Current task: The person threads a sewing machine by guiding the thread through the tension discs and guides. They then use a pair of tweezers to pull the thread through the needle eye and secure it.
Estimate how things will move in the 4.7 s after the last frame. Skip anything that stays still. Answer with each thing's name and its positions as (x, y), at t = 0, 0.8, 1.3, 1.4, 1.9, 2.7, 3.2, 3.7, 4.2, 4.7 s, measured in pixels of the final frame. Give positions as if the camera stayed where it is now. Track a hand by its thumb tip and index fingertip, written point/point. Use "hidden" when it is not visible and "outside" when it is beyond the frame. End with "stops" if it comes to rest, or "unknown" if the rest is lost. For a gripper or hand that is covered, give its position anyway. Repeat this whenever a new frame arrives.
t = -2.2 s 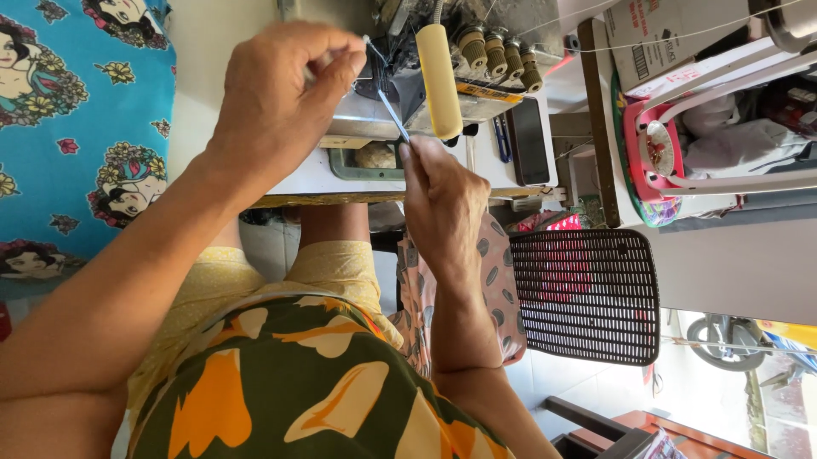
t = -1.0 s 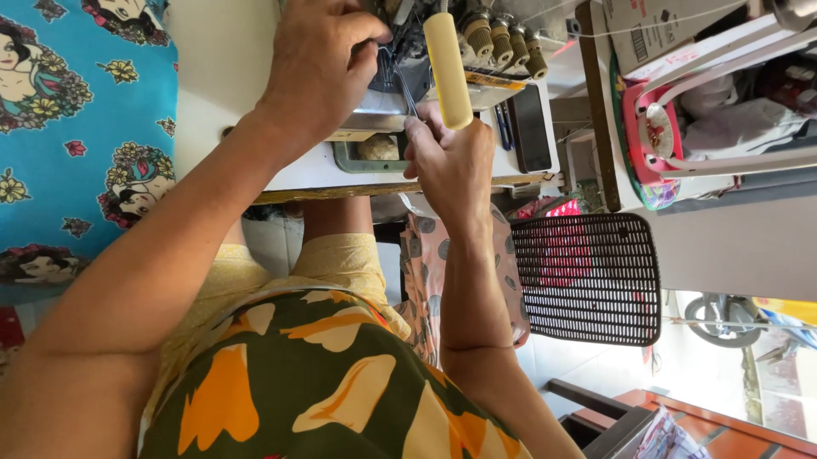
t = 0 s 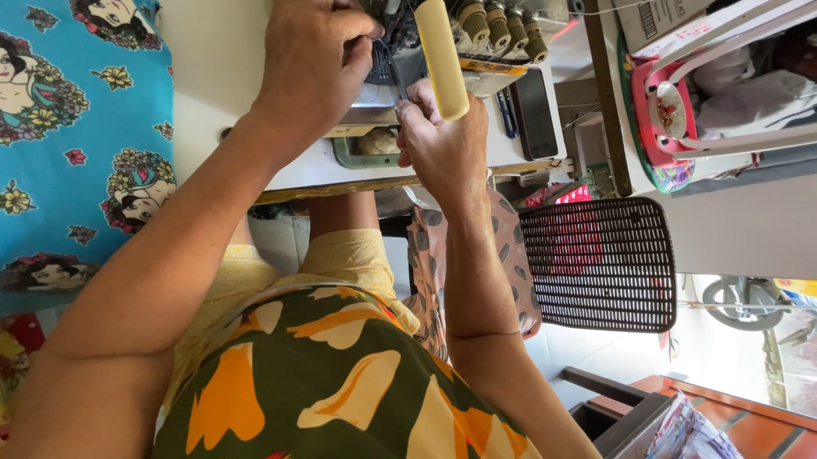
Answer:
left hand: (361, 39)/(376, 36) (358, 39)/(377, 36) (362, 39)/(377, 36) (362, 39)/(375, 37) (362, 40)/(376, 37) (377, 27)/(381, 34) (372, 29)/(381, 36) (370, 31)/(382, 35) (372, 29)/(381, 34) (359, 21)/(359, 33)
right hand: (408, 108)/(413, 132) (408, 114)/(408, 134) (409, 115)/(407, 132) (408, 113)/(406, 130) (405, 109)/(404, 131) (404, 103)/(401, 124) (405, 107)/(402, 126) (404, 108)/(400, 129) (403, 107)/(401, 128) (398, 107)/(394, 130)

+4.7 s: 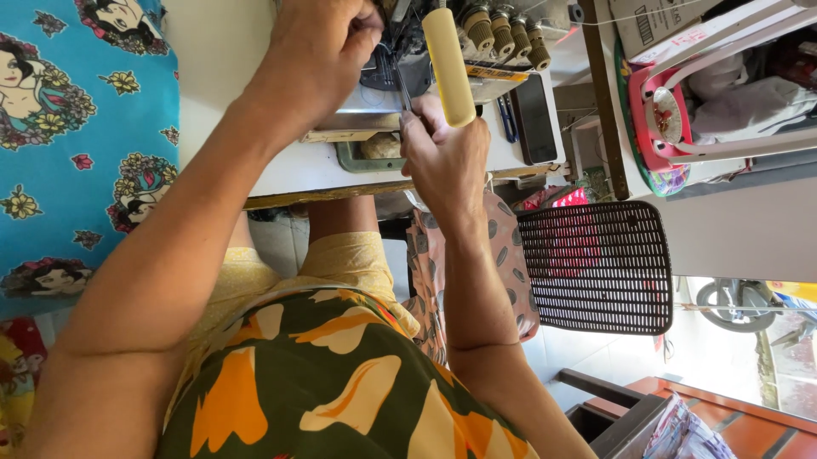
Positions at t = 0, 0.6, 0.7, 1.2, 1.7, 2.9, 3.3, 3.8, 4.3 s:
light blue thread: (383, 47) (395, 59) (394, 59) (391, 63) (383, 41) stops
left hand: (370, 29)/(370, 42) (398, 49)/(393, 59) (398, 47)/(389, 61) (390, 53)/(386, 69) (366, 44)/(384, 36) (361, 47)/(380, 35) (361, 45)/(378, 35) (372, 30)/(380, 32) (374, 34)/(383, 33)
right hand: (409, 115)/(405, 137) (408, 121)/(426, 161) (408, 121)/(426, 159) (407, 119)/(425, 158) (405, 112)/(407, 130) (411, 111)/(426, 131) (410, 112)/(429, 129) (411, 111)/(432, 128) (411, 110)/(424, 135)

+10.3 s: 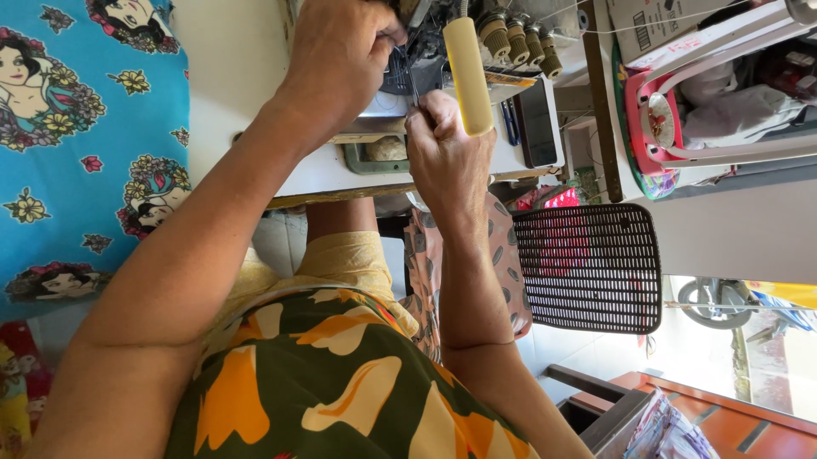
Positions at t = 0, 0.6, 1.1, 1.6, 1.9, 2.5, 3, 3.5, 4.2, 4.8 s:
metal tweezers: (414, 89) (417, 93) (432, 102) (446, 111) (455, 117) (469, 97) (469, 91) (469, 89) (464, 102) (466, 108)
cream gooseneck lamp: (468, 77) (468, 77) (464, 80) (439, 83) (464, 84) (429, 76) stops
light blue thread: (400, 52) (395, 44) hidden hidden hidden hidden hidden (453, 53) (471, 71) (466, 80)
left hand: (385, 39)/(400, 42) (379, 40)/(391, 38) (492, 101)/(458, 58) (456, 101)/(461, 49) (478, 98)/(460, 67) (423, 59)/(449, 33) (439, 56)/(455, 43) (414, 53)/(440, 32) (469, 72)/(465, 69) (456, 76)/(468, 70)
right hand: (428, 118)/(449, 141) (426, 113)/(426, 136) (433, 142)/(450, 173) (449, 132)/(466, 157) (458, 132)/(474, 155) (467, 126)/(481, 148) (467, 124)/(484, 144) (469, 124)/(478, 147) (466, 138)/(471, 123) (472, 143)/(472, 133)

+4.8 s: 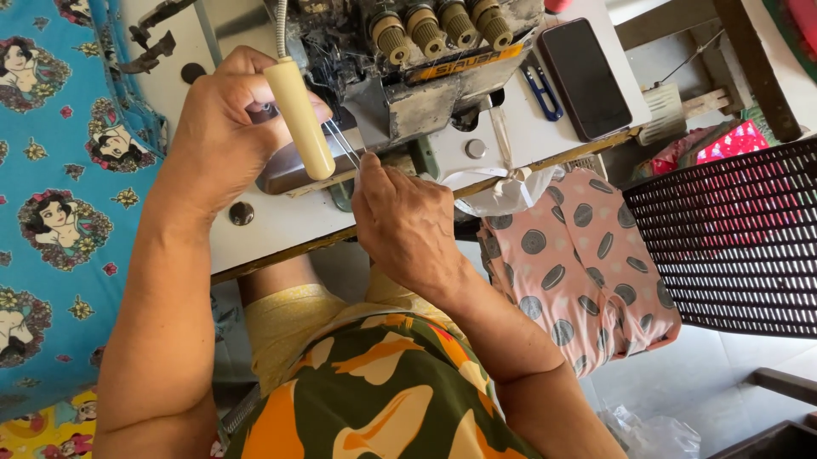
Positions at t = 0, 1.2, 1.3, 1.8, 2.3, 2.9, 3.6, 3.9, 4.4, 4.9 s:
metal tweezers: (343, 143) (338, 124) (339, 126) (342, 138) (350, 135) (351, 127) (353, 146) (351, 151) (350, 146) (355, 143)
light blue thread: (327, 115) (314, 87) (317, 89) (324, 110) (331, 112) (329, 94) (312, 86) (258, 81) (332, 128) (332, 114)
left hand: (308, 117)/(325, 103) (276, 105)/(312, 88) (293, 111)/(318, 101) (313, 110)/(326, 95) (313, 114)/(331, 97) (280, 112)/(323, 92) (261, 109)/(268, 104) (277, 128)/(286, 135) (303, 125)/(333, 124) (305, 112)/(331, 100)
right hand: (368, 178)/(365, 167) (365, 163)/(360, 147) (365, 163)/(361, 147) (363, 175)/(364, 155) (376, 167)/(378, 181) (376, 160)/(378, 181) (368, 186)/(364, 179) (365, 186)/(364, 182) (374, 172)/(370, 167) (377, 176)/(379, 158)

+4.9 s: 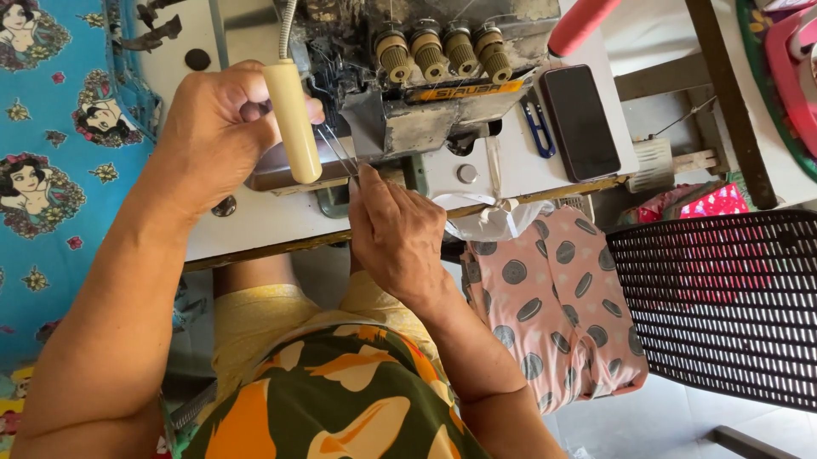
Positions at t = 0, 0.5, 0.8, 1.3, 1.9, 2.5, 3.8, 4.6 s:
metal tweezers: (340, 152) (341, 150) (340, 150) (341, 148) (338, 142) (334, 129) (315, 126) (313, 124)
light blue thread: (320, 120) (323, 123) (322, 124) (326, 127) (324, 119) (309, 89) stops
left hand: (292, 114)/(321, 106) (319, 116)/(322, 125) (319, 120)/(321, 129) (281, 110)/(324, 118) (278, 109)/(322, 114) (274, 99)/(292, 70) (269, 98)/(289, 81) (271, 99)/(279, 87)
right hand: (358, 187)/(362, 170) (358, 181)/(359, 166) (360, 179)/(358, 168) (370, 181)/(359, 182) (366, 177)/(359, 183) (364, 168)/(358, 194) (338, 155)/(353, 181) (334, 154)/(349, 179)

